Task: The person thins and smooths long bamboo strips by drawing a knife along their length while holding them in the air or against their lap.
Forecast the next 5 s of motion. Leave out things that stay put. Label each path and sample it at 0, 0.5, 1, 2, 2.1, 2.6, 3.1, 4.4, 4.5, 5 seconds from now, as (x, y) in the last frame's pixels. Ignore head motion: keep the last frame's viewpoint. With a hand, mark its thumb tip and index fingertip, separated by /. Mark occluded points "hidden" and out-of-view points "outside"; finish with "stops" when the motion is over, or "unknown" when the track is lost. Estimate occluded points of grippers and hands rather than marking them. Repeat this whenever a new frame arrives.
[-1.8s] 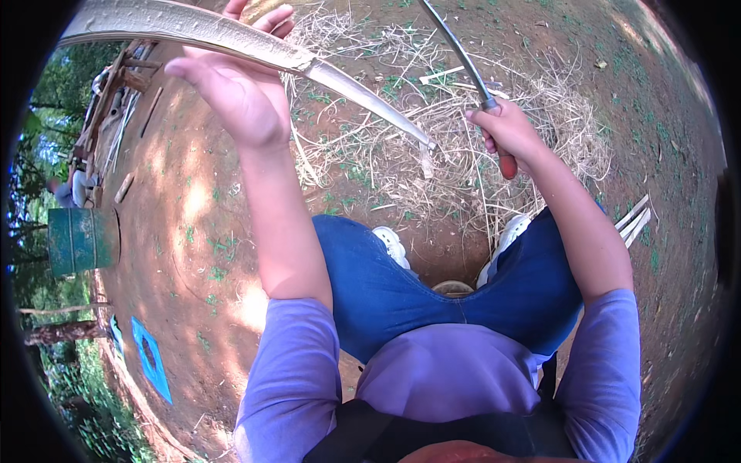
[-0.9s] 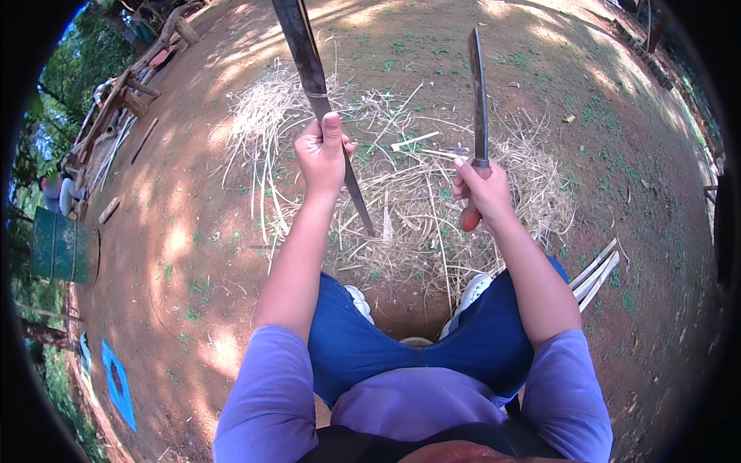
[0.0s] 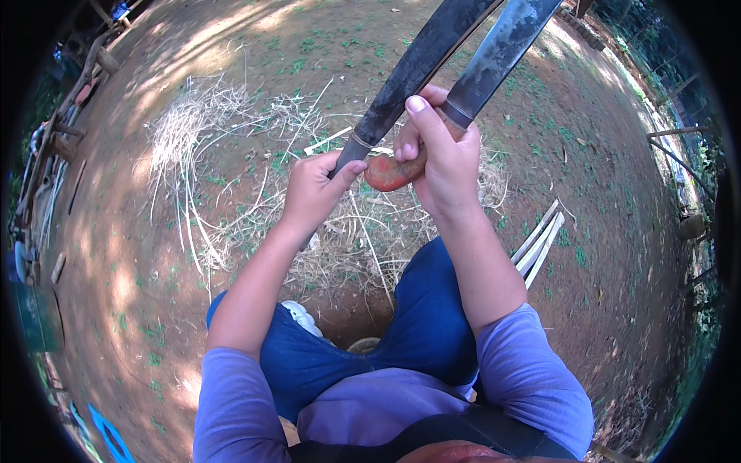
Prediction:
long bamboo strip with dark outer skin: (362, 140) (357, 157) (331, 239) (254, 260) (209, 232) (165, 70) (212, 119) (224, 135) (216, 136) (233, 144)
large knife with reddish handle: (477, 84) (483, 82) (491, 95) (377, 30) (342, 40) (342, 117) (308, 164) (308, 182) (304, 177) (298, 194)
left hand: (364, 163)/(354, 172) (359, 128)/(311, 61) (444, 52)/outside (193, 21)/outside (109, 28)/(132, 2) unknown
right hand: (411, 99)/(415, 88) (405, 118)/(408, 106) (387, 157)/(382, 128) (295, 128)/(303, 99) (284, 124)/(289, 109) (319, 155)/(318, 162) (321, 232)/(318, 229) (318, 227)/(309, 235) (321, 236)/(307, 242) (311, 241)/(319, 255)

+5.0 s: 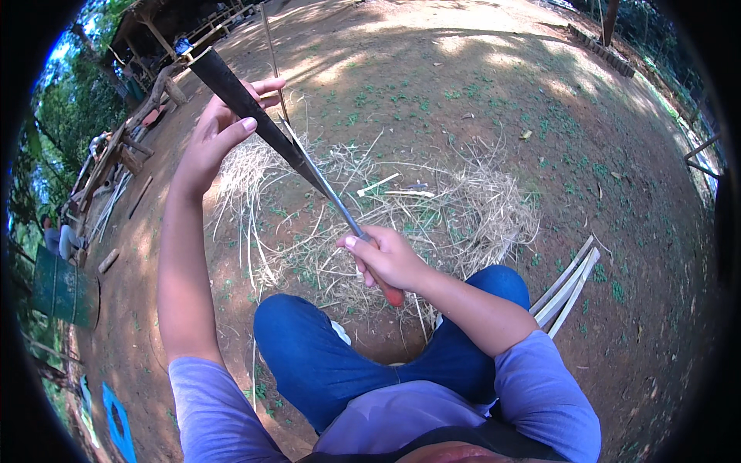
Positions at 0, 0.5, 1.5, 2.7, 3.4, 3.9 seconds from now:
long bamboo strip with dark outer skin: (298, 161) (298, 147) (288, 156) (289, 160) (285, 157) (279, 155)
large knife with reddish handle: (339, 206) (336, 203) (330, 208) (338, 200) (333, 196) (316, 174)
left hand: (254, 123)/(262, 94) (253, 85)/(238, 61) (226, 39)/(243, 28) (235, 22)/(243, 27) (229, 28)/(236, 31) (219, 31)/(226, 33)
right hand: (345, 239)/(352, 255) (340, 235)/(341, 246) (335, 236)/(329, 241) (339, 230)/(342, 196) (339, 226)/(340, 195) (330, 229)/(327, 177)

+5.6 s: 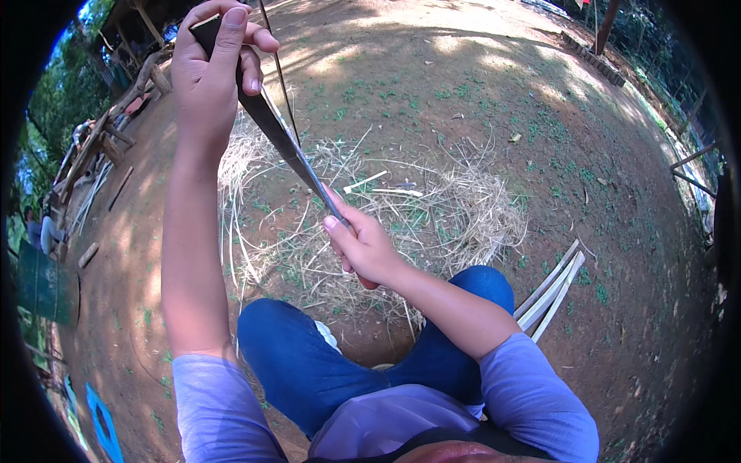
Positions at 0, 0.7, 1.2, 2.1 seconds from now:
long bamboo strip with dark outer skin: (289, 153) (279, 163) (275, 168) (265, 183)
large knife with reddish handle: (318, 189) (331, 203) (321, 218) (307, 208)
right hand: (326, 225)/(324, 190) (334, 234)/(333, 202) (324, 245)/(323, 217) (314, 230)/(309, 209)

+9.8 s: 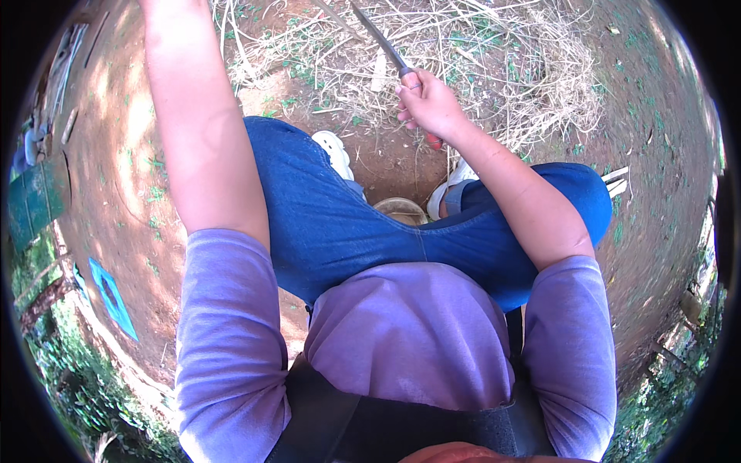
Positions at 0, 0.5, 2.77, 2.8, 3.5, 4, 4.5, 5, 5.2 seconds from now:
large knife with reddish handle: (395, 60) (380, 59) (308, 29) (305, 31) (300, 36) (362, 64) (380, 68) (286, 34) (390, 85)
right hand: (395, 88)/(401, 83) (381, 92)/(390, 74) (336, 80)/(341, 68) (335, 80)/(338, 66) (331, 81)/(333, 70) (368, 95)/(367, 94) (381, 97)/(382, 102) (320, 79)/(320, 67) (397, 106)/(397, 106)

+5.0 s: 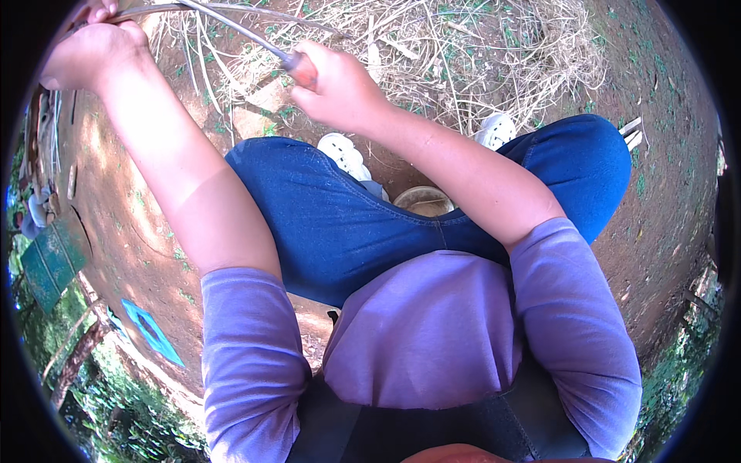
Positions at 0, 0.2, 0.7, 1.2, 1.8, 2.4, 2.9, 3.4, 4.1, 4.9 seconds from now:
long bamboo strip with dark outer skin: (198, 9) (196, 12) (190, 19) (195, 40) (182, 50) outside (175, 26) outside hidden outside
large knife with reddish handle: (266, 45) (389, 73) (339, 53) (386, 69) (378, 54) outside outside outside outside outside
right hand: (315, 84)/(313, 71) (401, 93)/(401, 93) (358, 86)/(361, 84) (378, 88)/(388, 89) (367, 69)/(377, 74) outside (413, 16)/(419, 19) (429, 37)/(435, 37) (454, 11)/(464, 35) (418, 28)/(425, 57)

